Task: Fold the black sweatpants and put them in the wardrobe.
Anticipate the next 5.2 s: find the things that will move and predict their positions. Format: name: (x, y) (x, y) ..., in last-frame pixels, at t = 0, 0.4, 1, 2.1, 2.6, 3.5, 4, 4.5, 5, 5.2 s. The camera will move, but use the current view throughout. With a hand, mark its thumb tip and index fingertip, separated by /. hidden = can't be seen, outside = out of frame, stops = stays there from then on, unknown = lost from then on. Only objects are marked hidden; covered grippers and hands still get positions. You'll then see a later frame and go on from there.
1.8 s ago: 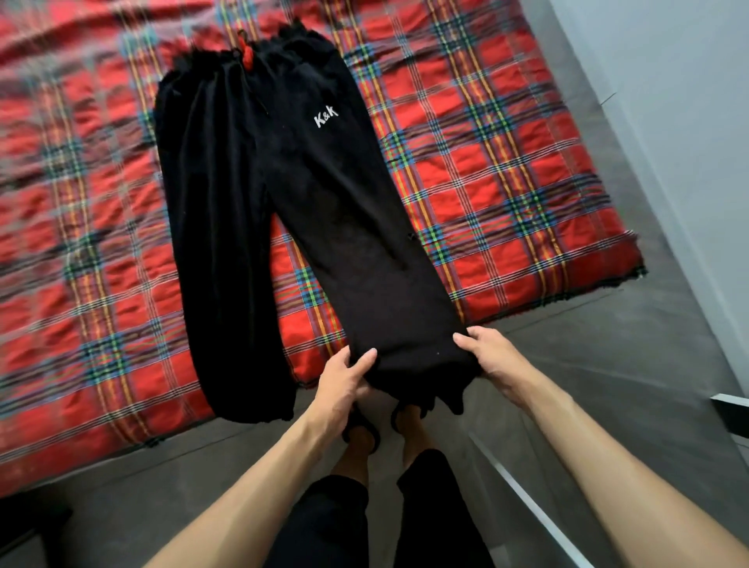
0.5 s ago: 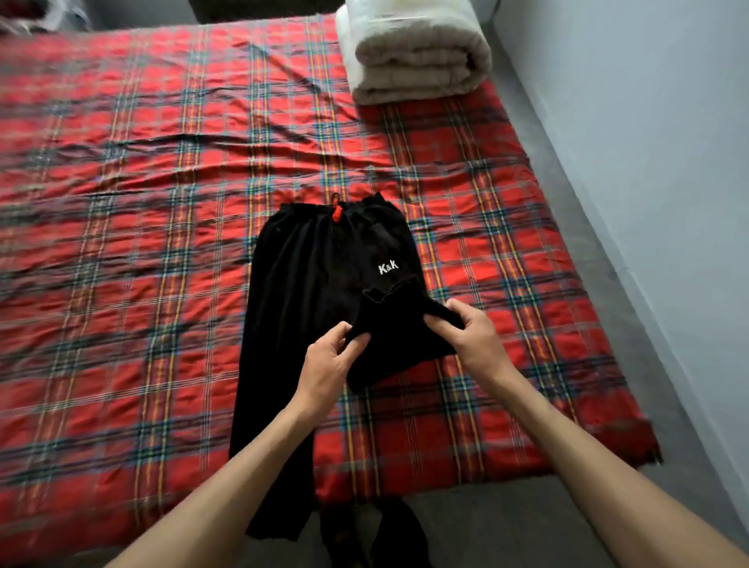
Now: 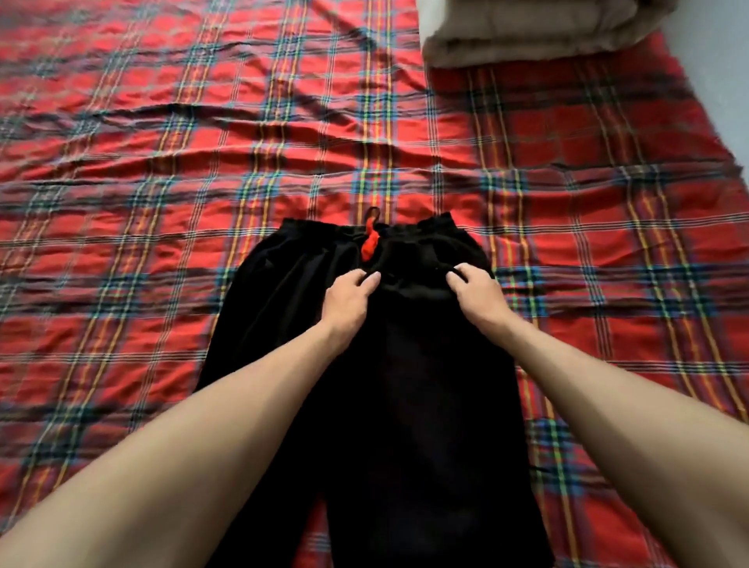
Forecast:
black sweatpants: (380, 386) (383, 368) (343, 395) (223, 523) outside outside outside (308, 402) (352, 373) (350, 362)
left hand: (376, 270)/(364, 293) (378, 250)/(371, 270) (312, 331)/(297, 310) outside outside outside outside (218, 300)/(216, 321) (279, 246)/(270, 268) (282, 241)/(279, 254)
right hand: (448, 269)/(445, 274) (449, 250)/(448, 257) (361, 356)/(363, 333) outside outside outside outside (290, 323)/(282, 332) (335, 264)/(337, 285) (317, 256)/(332, 281)

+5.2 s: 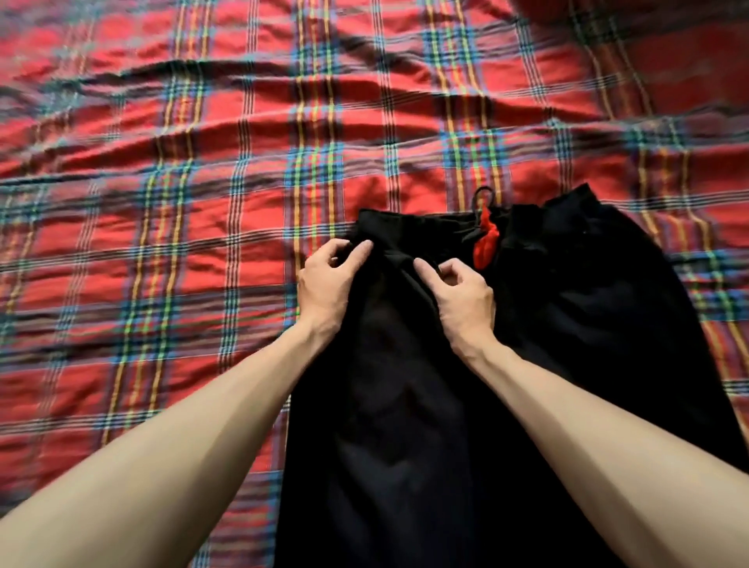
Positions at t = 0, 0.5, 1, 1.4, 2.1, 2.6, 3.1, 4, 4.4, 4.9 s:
black sweatpants: (491, 404) (493, 407) (498, 424) (477, 446) (625, 428) (621, 409) (619, 417) (704, 542) (709, 565) (644, 516)
left hand: (370, 240)/(361, 257) (384, 257)/(363, 226) (342, 334)/(306, 303) (321, 515)/(313, 506) outside outside (568, 459)/(493, 411) outside outside (593, 483)/(539, 429)
right hand: (419, 258)/(436, 288) (421, 264)/(436, 264) (412, 327)/(418, 281) (299, 285)/(369, 258) (679, 257)/(663, 231) (641, 259)/(625, 224) (618, 368)/(616, 313) outside outside (629, 490)/(618, 420)

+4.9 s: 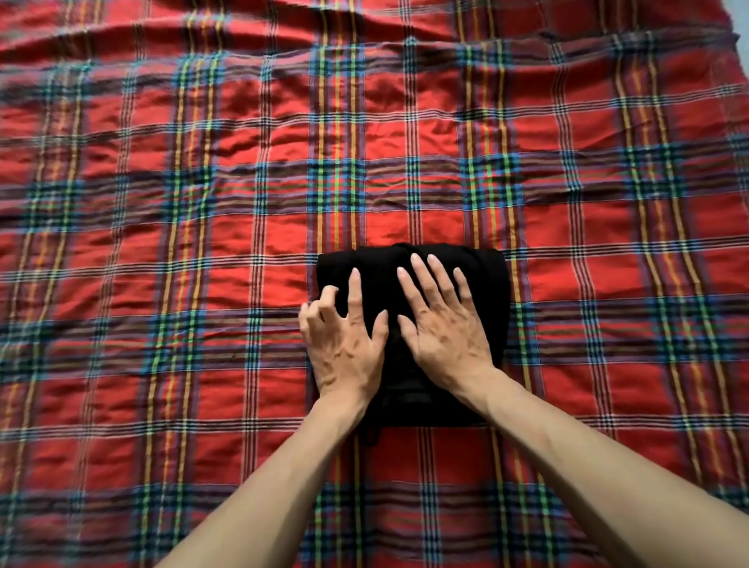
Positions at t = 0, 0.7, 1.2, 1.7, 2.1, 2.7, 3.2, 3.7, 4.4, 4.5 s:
black sweatpants: (410, 334) (396, 343) (373, 351) (377, 358) (353, 374) hidden hidden hidden hidden hidden
left hand: (377, 312)/(347, 277) (335, 329)/(337, 323) (351, 305)/(333, 244) (424, 312)/(405, 271) (383, 305)/(340, 311) unknown
right hand: (402, 318)/(406, 272) (456, 313)/(457, 299) (373, 440)/(372, 392) (341, 396)/(330, 403) (375, 401)/(378, 402) unknown

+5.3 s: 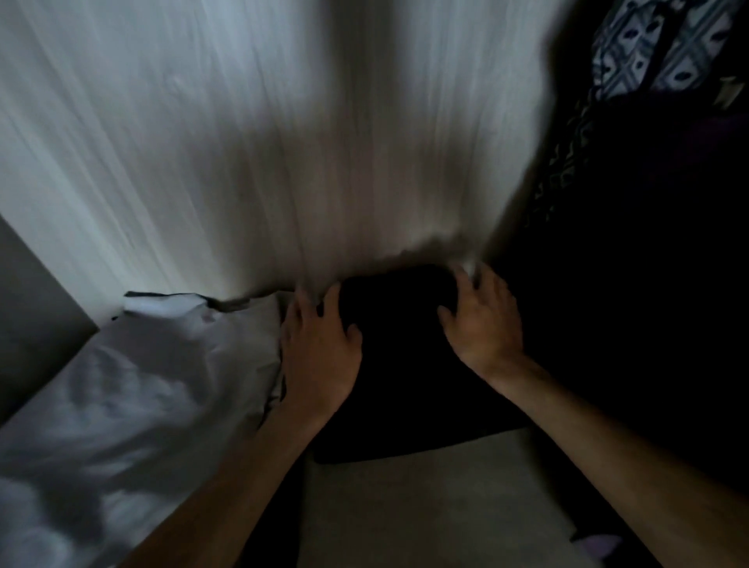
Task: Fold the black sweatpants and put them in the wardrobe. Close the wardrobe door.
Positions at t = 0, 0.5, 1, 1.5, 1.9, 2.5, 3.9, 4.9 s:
black sweatpants: (404, 365) (400, 376) (408, 458) stops
left hand: (353, 325)/(338, 292) (382, 334)/(363, 305) (415, 433)/(396, 380) unknown
right hand: (439, 313)/(450, 278) (410, 331)/(419, 296) (466, 448)/(452, 423) unknown

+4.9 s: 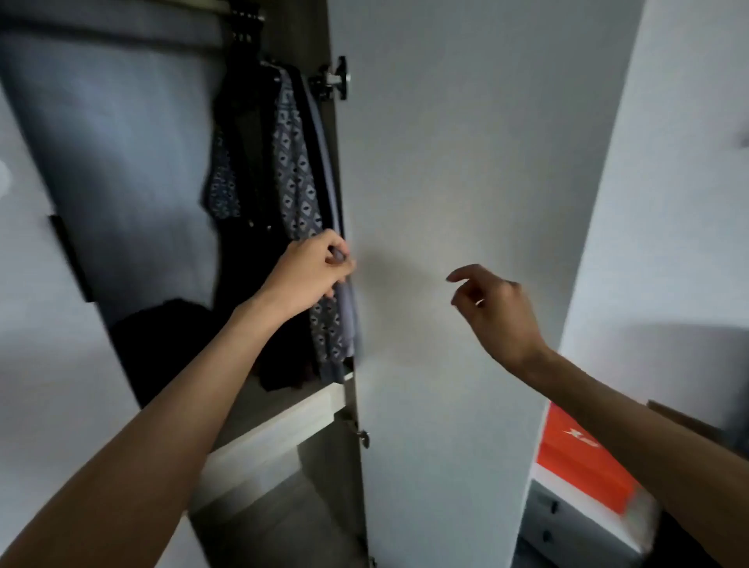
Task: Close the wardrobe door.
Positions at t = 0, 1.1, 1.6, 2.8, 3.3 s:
plain white wardrobe door: (468, 258) (370, 318) (225, 278) (243, 254) (245, 264)
left hand: (359, 263)/(354, 259) (259, 296)/(263, 300) (3, 342)/(15, 346) (92, 283)/(85, 296) (104, 326)/(99, 333)
right hand: (473, 299)/(463, 281) (352, 350)/(389, 369) (113, 322)/(158, 327) (101, 315)/(147, 289) (135, 334)/(148, 313)

